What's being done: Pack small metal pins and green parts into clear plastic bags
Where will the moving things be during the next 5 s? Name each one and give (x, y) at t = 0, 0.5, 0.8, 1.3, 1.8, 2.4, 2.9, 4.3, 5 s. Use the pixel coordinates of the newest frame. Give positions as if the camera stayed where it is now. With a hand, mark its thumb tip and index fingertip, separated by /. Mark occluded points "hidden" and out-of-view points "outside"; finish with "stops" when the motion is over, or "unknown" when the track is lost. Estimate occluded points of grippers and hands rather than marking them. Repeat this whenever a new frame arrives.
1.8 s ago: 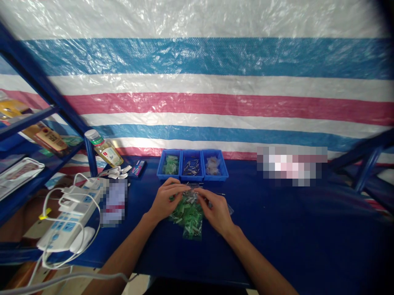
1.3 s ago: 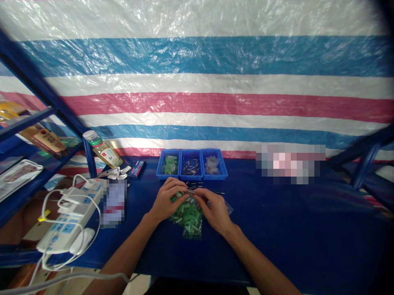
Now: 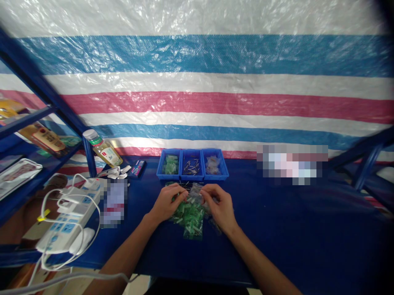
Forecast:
left hand: (187, 194)/(186, 201) (186, 193)/(187, 198) (186, 193)/(187, 198) (187, 194)/(186, 199) (188, 193)/(187, 199) (187, 194)/(187, 198) (187, 193)/(188, 187) (187, 198)/(189, 198) (188, 198)/(189, 198)
right hand: (202, 192)/(202, 192) (212, 184)/(208, 175) (203, 192)/(200, 193) (205, 187)/(203, 189) (203, 187)/(201, 189) (203, 186)/(201, 190) (202, 189)/(198, 189) (194, 197)/(189, 197) (195, 197)/(191, 198)

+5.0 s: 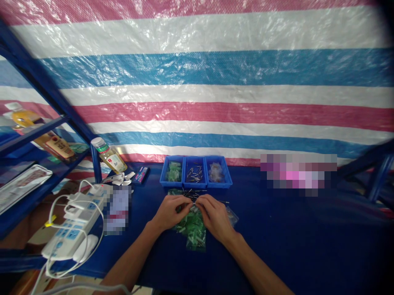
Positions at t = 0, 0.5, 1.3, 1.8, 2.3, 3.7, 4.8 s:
left hand: (191, 206)/(193, 206) (191, 206)/(192, 206) (191, 206)/(193, 206) (191, 206)/(192, 206) (189, 204)/(191, 205) (184, 195)/(185, 196) (186, 198)/(188, 198)
right hand: (199, 205)/(195, 206) (199, 206)/(194, 206) (202, 204)/(199, 207) (202, 204)/(199, 206) (203, 203)/(199, 205) (207, 200)/(205, 203) (199, 221)/(200, 215)

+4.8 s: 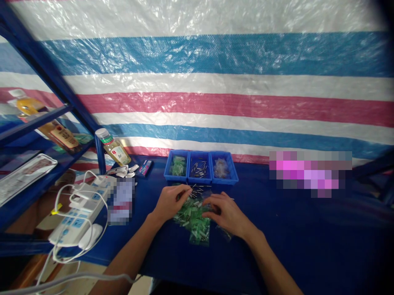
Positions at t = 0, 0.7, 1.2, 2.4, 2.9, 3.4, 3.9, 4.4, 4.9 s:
clear bag of green parts: (198, 210) (198, 210) (199, 206) (198, 204) (198, 201) (198, 202) (198, 202) (200, 194) (199, 193)
left hand: (190, 192)/(192, 192) (190, 192)/(192, 192) (191, 193)/(192, 193) (198, 206)/(197, 204) (196, 200)/(190, 204) (198, 205)/(197, 201) (196, 203)/(197, 204) (195, 199)/(193, 194) (193, 196)/(197, 192)
right hand: (203, 215)/(204, 209) (207, 212)/(202, 208) (206, 205)/(203, 208) (204, 203)/(200, 205) (203, 204)/(201, 203) (205, 202)/(203, 208) (202, 205)/(198, 206) (204, 203)/(207, 186) (207, 200)/(205, 192)

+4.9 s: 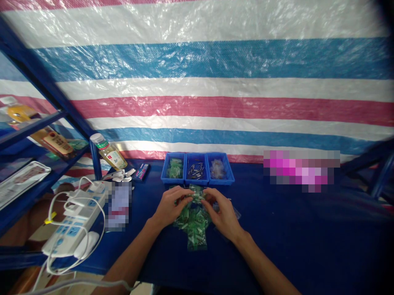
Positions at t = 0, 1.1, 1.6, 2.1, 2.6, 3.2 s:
right hand: (204, 202)/(202, 194) (204, 199)/(205, 193) (208, 199)/(202, 194) (203, 203)/(202, 192) (204, 204)/(201, 204) (203, 203)/(200, 203)

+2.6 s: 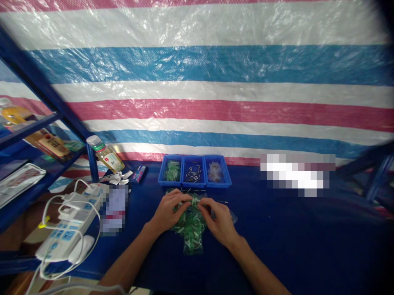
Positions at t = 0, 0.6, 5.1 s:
left hand: (188, 205)/(192, 200) (188, 204)/(190, 203) (173, 176)/(177, 174)

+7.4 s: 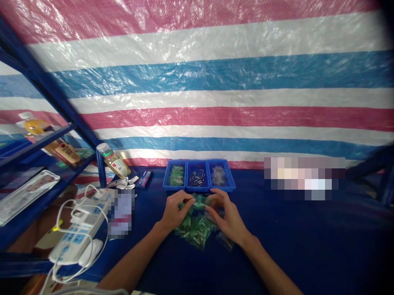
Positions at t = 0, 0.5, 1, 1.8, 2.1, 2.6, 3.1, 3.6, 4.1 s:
clear bag of green parts: (199, 202) (200, 204) (200, 205) (201, 205) (200, 202) (201, 201) (199, 201) (199, 200) (177, 175)
left hand: (192, 200)/(192, 204) (191, 201)/(196, 200) (195, 207)/(194, 208) (194, 206)/(197, 204) (195, 205)/(194, 203) (192, 204)/(197, 203) (194, 205)/(196, 195) (193, 203)/(194, 200) (171, 176)/(173, 175)
right hand: (208, 207)/(209, 192) (210, 208)/(203, 204) (207, 208)/(205, 199) (210, 207)/(205, 206) (207, 205)/(207, 202) (212, 203)/(207, 203) (209, 204)/(208, 205) (208, 204)/(209, 203) (212, 202)/(211, 203)

